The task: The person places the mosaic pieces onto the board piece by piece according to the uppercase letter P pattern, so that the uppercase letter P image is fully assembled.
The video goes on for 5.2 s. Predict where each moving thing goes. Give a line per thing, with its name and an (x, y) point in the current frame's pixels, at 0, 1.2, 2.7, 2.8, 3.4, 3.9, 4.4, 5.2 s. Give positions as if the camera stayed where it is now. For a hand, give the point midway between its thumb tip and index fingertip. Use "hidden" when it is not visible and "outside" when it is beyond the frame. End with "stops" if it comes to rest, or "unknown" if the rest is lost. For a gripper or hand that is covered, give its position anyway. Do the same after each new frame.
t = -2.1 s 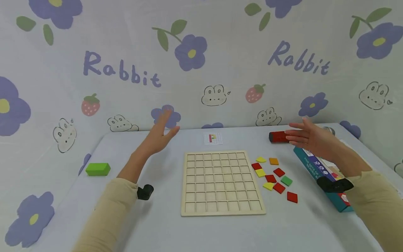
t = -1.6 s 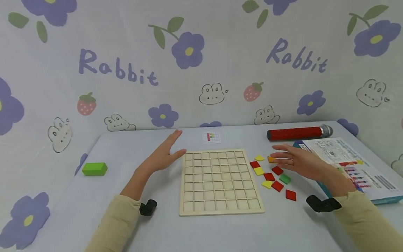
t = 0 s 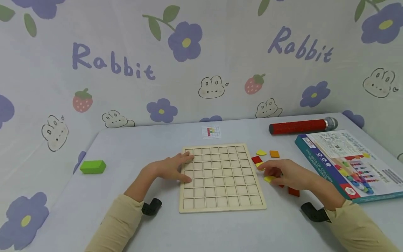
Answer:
yellow mosaic tile: (268, 179) (262, 161) (225, 155) (224, 155) stops
right hand: (261, 171) (258, 156) (226, 150) (225, 151) (229, 147) (247, 141) (266, 137) (267, 149)

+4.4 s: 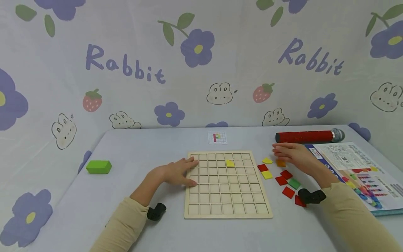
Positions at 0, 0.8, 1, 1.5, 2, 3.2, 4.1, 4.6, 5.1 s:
orange mosaic tile: (281, 163) (280, 165) (280, 164) (282, 161) (270, 156) (232, 160) (221, 162) stops
right hand: (272, 144) (273, 156) (272, 157) (274, 157) (266, 151) (233, 154) (223, 156) (233, 149) (248, 151)

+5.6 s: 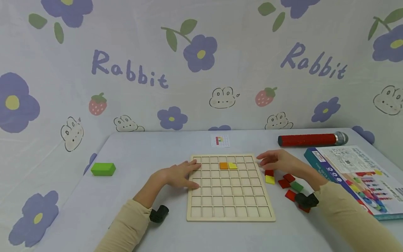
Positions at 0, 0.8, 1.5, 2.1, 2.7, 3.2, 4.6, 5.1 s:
red mosaic tile: (269, 172) (270, 173) (273, 173) (265, 166) (242, 162) (227, 162) (215, 166) (215, 166)
right hand: (257, 160) (264, 165) (264, 167) (261, 162) (241, 157) (229, 157) (217, 159) (218, 156)

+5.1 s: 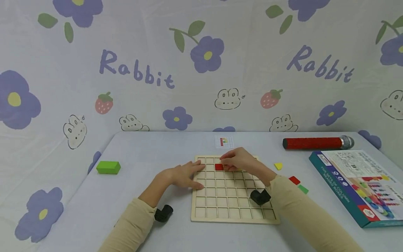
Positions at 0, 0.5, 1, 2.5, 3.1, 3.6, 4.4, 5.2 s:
red mosaic tile: (294, 181) (294, 181) (294, 181) (298, 180) (300, 178) (299, 174) (274, 167) (243, 168)
right hand: (223, 157) (237, 153) (258, 153) (287, 172) (289, 174) (290, 172) (270, 163) (242, 163)

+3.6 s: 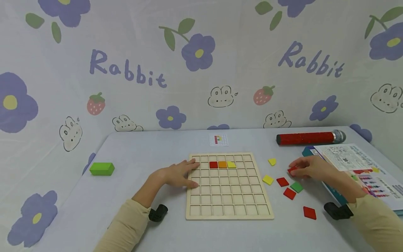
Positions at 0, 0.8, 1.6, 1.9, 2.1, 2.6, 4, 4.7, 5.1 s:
red mosaic tile: (293, 170) (267, 164) (237, 165) (229, 167) (223, 169) (217, 171) (214, 172) stops
right hand: (284, 168) (264, 160) (237, 160) (229, 162) (225, 163) (218, 164) (232, 159) (258, 160) (267, 164)

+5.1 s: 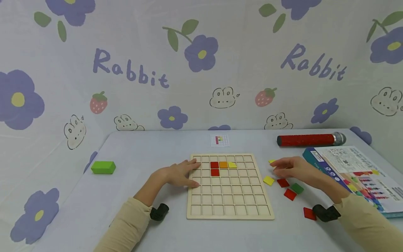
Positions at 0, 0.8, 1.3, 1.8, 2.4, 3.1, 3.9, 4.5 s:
red mosaic tile: (283, 183) (282, 179) (283, 177) (275, 171) (258, 170) (237, 173) (222, 178) (217, 180)
right hand: (268, 165) (272, 173) (275, 173) (272, 167) (256, 166) (237, 167) (223, 170) (219, 173)

